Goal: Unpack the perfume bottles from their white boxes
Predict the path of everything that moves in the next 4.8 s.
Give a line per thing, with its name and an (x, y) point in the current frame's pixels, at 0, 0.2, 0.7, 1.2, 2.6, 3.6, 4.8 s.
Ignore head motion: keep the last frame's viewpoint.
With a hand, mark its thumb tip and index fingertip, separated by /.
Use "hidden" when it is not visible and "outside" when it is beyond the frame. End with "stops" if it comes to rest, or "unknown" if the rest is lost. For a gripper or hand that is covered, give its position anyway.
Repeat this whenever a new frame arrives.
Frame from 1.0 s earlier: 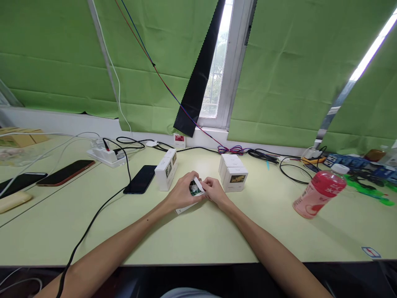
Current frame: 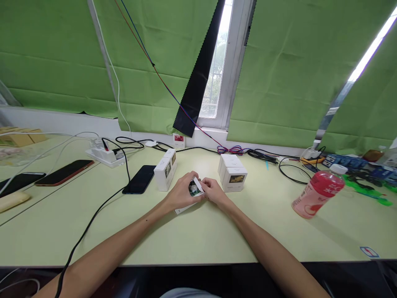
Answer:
white perfume box: (193, 193) (193, 193) (194, 192) (195, 191) (198, 179) stops
left hand: (204, 195)/(199, 181) (204, 195)/(200, 182) (204, 194)/(200, 179) (205, 193)/(199, 177) (196, 178)/(195, 166) (190, 170)/(190, 168) (190, 170)/(191, 170)
right hand: (198, 182)/(202, 188) (198, 182)/(202, 189) (206, 176)/(207, 179) (205, 174)/(204, 179) (208, 173)/(213, 167) (214, 167)/(212, 170) (211, 169)/(208, 175)

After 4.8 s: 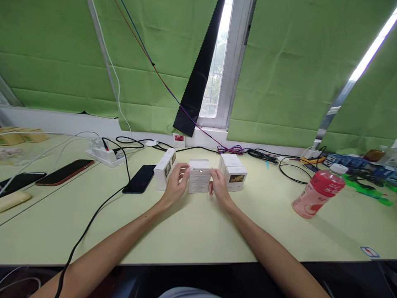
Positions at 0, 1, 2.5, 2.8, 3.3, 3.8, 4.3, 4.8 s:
left hand: (190, 170)/(190, 169) (190, 170)/(193, 172) (197, 177)/(200, 171) (195, 176)/(196, 171) stops

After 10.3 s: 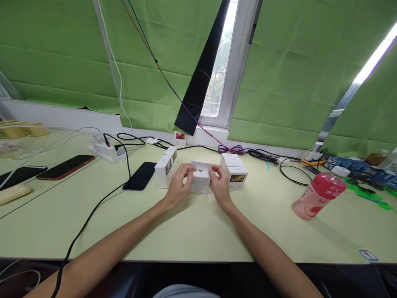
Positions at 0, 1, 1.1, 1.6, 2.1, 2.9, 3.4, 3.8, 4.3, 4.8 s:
left hand: (193, 172)/(197, 172) (192, 172)/(197, 171) (192, 172)/(197, 171) (189, 171)/(198, 170) (194, 171)/(199, 170) (195, 171)/(200, 170) (195, 169)/(199, 169) (195, 170)/(199, 169) (195, 170)/(200, 168) (201, 179)/(205, 171)

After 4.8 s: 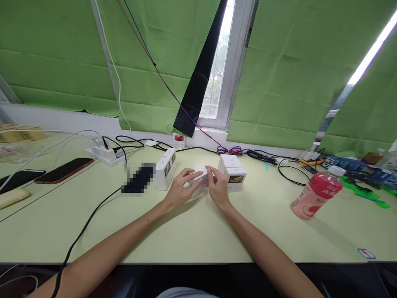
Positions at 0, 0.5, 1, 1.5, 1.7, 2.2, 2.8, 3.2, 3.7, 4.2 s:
white perfume box: (198, 183) (198, 184) (198, 182) (198, 178) (199, 177) (198, 173) (196, 169) stops
white perfume box: (163, 175) (163, 175) (166, 167) (168, 169) (172, 170) (184, 170) stops
white perfume box: (171, 159) (171, 159) (171, 159) (171, 159) (171, 159) (171, 159) (171, 159) (171, 158) (169, 160) (181, 167)
left hand: (200, 181)/(204, 173) (200, 183)/(200, 172) (179, 169)/(177, 157) (173, 170)/(165, 162) (176, 169)/(170, 163) (189, 169)/(183, 163) (191, 169)/(187, 163) (180, 162)/(175, 153) (174, 165)/(167, 155) (184, 168)/(180, 161)
right hand: (209, 170)/(204, 167) (200, 176)/(200, 166) (195, 182)/(200, 165) (194, 186)/(205, 162) (195, 185)/(206, 161) (195, 183)/(205, 161) (202, 181)/(201, 168) (204, 182)/(202, 170) (228, 169)/(238, 160) (226, 169)/(245, 162)

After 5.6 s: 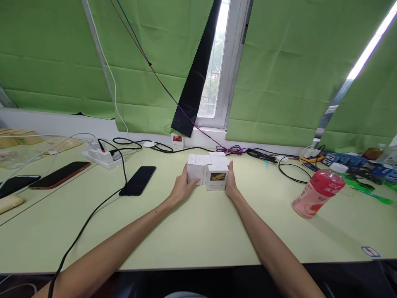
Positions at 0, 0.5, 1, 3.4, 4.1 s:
left hand: (198, 177)/(193, 165) (198, 176)/(192, 163) (172, 170)/(171, 166) unknown

